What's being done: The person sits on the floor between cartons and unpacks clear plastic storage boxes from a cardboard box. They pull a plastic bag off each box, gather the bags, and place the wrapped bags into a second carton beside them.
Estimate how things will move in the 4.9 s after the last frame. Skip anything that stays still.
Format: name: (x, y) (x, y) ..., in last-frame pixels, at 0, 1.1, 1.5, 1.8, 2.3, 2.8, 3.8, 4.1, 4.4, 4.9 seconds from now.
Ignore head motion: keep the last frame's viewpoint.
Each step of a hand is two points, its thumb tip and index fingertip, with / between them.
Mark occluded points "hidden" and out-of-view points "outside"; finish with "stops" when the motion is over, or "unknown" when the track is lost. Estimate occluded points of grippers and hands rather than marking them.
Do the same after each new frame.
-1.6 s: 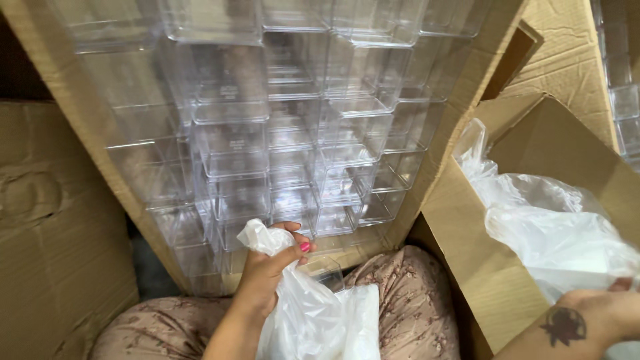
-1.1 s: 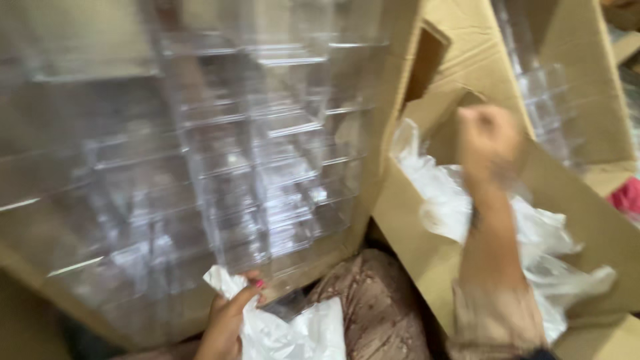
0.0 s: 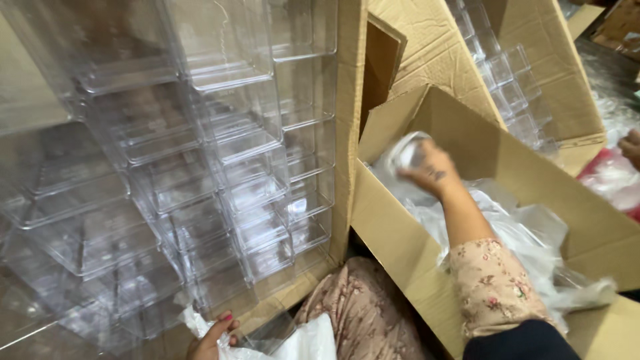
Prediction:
bunch of white plastic bags: (225, 345) (238, 349) (242, 359) outside (248, 354) (247, 354) (234, 355) (236, 356) stops
bagged clear plastic box: (405, 160) (382, 172) stops
bagged clear plastic box: hidden hidden (447, 197) (449, 175) (429, 168) (415, 160) stops
bagged clear plastic box: hidden hidden hidden hidden hidden hidden (470, 245) (482, 248) (435, 205) (423, 196)
left hand: (232, 310)/(231, 304) (238, 308)/(240, 304) (236, 311)/(238, 309) (237, 311)/(239, 309) (242, 308)/(243, 304) (241, 308)/(245, 304) (236, 316)/(238, 312) (238, 312)/(242, 308) stops
right hand: (395, 173)/(419, 143) (382, 171)/(391, 167) (434, 204)/(460, 173) (409, 177)/(414, 156) (428, 167)/(457, 150) (431, 149)/(424, 160) (463, 273)/(448, 236) (497, 281)/(463, 238) (443, 214)/(441, 184) (426, 204)/(420, 182)

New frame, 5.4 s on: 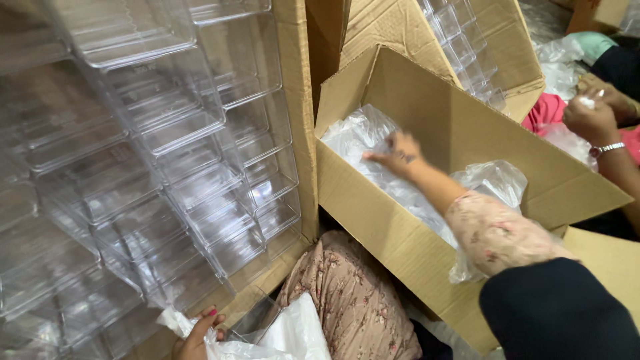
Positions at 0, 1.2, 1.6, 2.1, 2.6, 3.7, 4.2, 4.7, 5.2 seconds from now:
bunch of white plastic bags: (220, 346) (234, 347) (232, 345) (218, 349) (208, 341) (219, 348) (189, 326) stops
bagged clear plastic box: hidden (481, 146) (399, 146) (400, 151) stops
bagged clear plastic box: hidden hidden hidden (447, 200) (430, 185) (438, 191) (432, 185) stops
bagged clear plastic box: hidden hidden hidden hidden hidden (499, 248) (499, 248) (497, 244) (492, 209)
left hand: (214, 304)/(216, 300) (221, 305)/(223, 302) (222, 302)/(222, 298) (220, 306)/(220, 300) (223, 307)/(222, 296) (221, 302)/(219, 296) (227, 297)/(225, 289) (223, 302)/(222, 294) (229, 294)/(226, 289)
right hand: (360, 157)/(385, 139) (473, 163)/(482, 107) (395, 164)/(406, 125) (451, 220)/(459, 169) (430, 208)/(446, 179) (460, 182)/(456, 192) (463, 200)/(488, 175) (482, 230)/(498, 224) (489, 187)/(511, 190)

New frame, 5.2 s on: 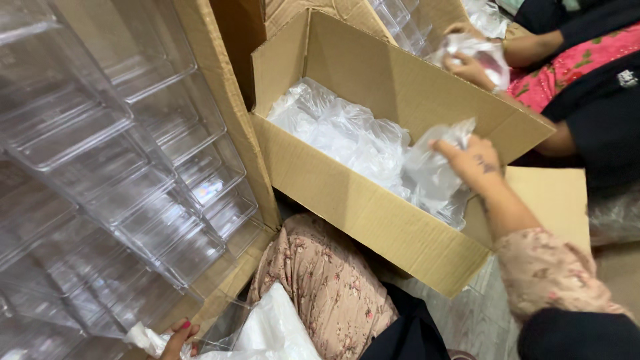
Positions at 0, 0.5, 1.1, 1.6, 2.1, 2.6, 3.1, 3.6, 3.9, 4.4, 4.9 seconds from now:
bunch of white plastic bags: (155, 342) (141, 341) (150, 342) (171, 351) outside outside outside outside outside outside outside
bagged clear plastic box: (438, 165) (445, 163) (439, 172) (453, 138) (431, 160) hidden hidden hidden hidden hidden hidden
right hand: (436, 144)/(456, 144) (442, 193)/(463, 141) (447, 179)/(452, 153) (426, 173)/(459, 132) (412, 196)/(432, 171) (365, 202)/(374, 184) (221, 301)/(219, 292) (223, 292)/(222, 288) (211, 314)/(208, 305) (239, 293)/(239, 298) (219, 332)/(208, 311)

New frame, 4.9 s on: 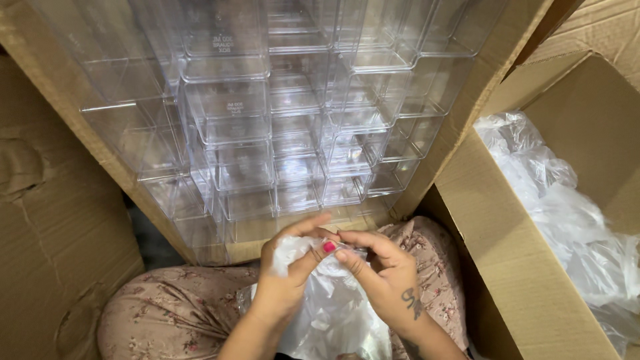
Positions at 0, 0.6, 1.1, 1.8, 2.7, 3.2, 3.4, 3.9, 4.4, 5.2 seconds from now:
bunch of white plastic bags: (325, 295) (333, 303) (336, 296) (338, 290) (344, 113) (347, 122) (351, 123) (357, 69) (350, 83) (350, 238)
clear square plastic box: (380, 35) (380, 35) (380, 35) (380, 35) (380, 35) (380, 35) (380, 35) outside outside (387, 224)
left hand: (327, 249)/(326, 223) (335, 241)/(338, 253) (341, 250)/(329, 236) (311, 239)/(327, 250) (333, 32)/(337, 41) (329, 19)/(325, 30) (333, 30)/(338, 28) outside outside (352, 221)/(360, 195)
right hand: (341, 256)/(340, 237) (359, 246)/(353, 256) (373, 243)/(361, 243) (363, 237)/(363, 247) (410, 23)/outside (396, 49)/(406, 14) (401, 48)/(409, 12) outside outside (423, 232)/(413, 233)

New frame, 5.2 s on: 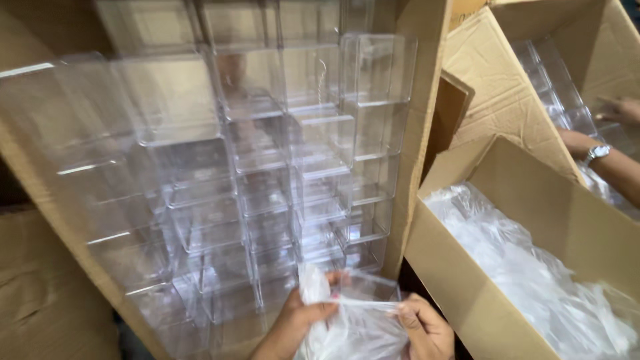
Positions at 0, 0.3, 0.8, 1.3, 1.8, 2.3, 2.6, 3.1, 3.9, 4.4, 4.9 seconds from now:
bunch of white plastic bags: (335, 325) (356, 347) (312, 329) (267, 332) (302, 342) outside outside outside (371, 260) (341, 260) (341, 312)
clear square plastic box: (365, 305) (403, 354) (349, 350) (619, 339) (597, 335) stops
clear square plastic box: (325, 145) (325, 145) (325, 145) (325, 145) (325, 145) (325, 145) (325, 145) (325, 145) (328, 143) (344, 183) (354, 258)
left hand: (333, 307)/(339, 279) (367, 359)/(372, 344) (342, 320)/(325, 312) (255, 296)/(254, 286) (297, 313)/(298, 288) (334, 313)/(332, 291) (320, 313)/(310, 305) (330, 313)/(333, 311) (309, 181)/(340, 184) (313, 193)/(312, 179) (331, 257)/(331, 230)
right hand: (404, 309)/(396, 311) (396, 318)/(387, 317) outside/(370, 312) outside (558, 359)/(561, 322) (472, 284)/(480, 270) (330, 335)/(330, 314) (348, 309)/(341, 316) (325, 147)/(335, 113) (365, 172)/(370, 163) (369, 238)/(356, 223)

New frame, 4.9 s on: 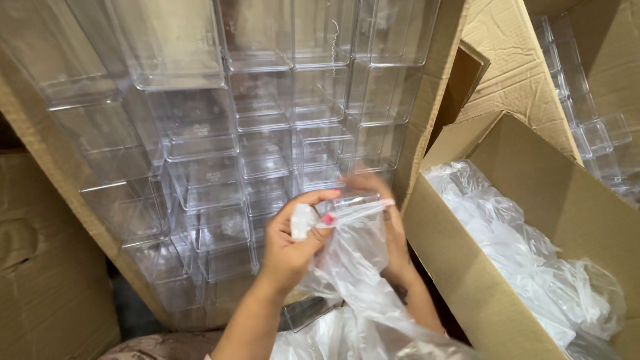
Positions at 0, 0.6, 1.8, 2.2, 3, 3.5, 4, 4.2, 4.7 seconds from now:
bunch of white plastic bags: (340, 275) (317, 309) (277, 309) (272, 304) (281, 304) (301, 330) (290, 340) (296, 327) (312, 326)
clear square plastic box: (355, 225) (353, 271) outside (598, 318) (597, 335) (597, 334) hidden hidden hidden
left hand: (332, 222)/(334, 196) (322, 250)/(329, 243) (264, 252)/(270, 262) (273, 290)/(276, 254) (286, 280)/(289, 267) (314, 280)/(305, 272) (289, 266)/(292, 273) (307, 276)/(303, 267) (321, 265)/(321, 256)
right hand: (371, 206)/(357, 191) (372, 230)/(351, 244) outside (589, 351)/(617, 295) (583, 348)/outside (510, 284)/(515, 278) (313, 285)/(309, 289) (332, 270)/(328, 273) (337, 268)/(335, 270)

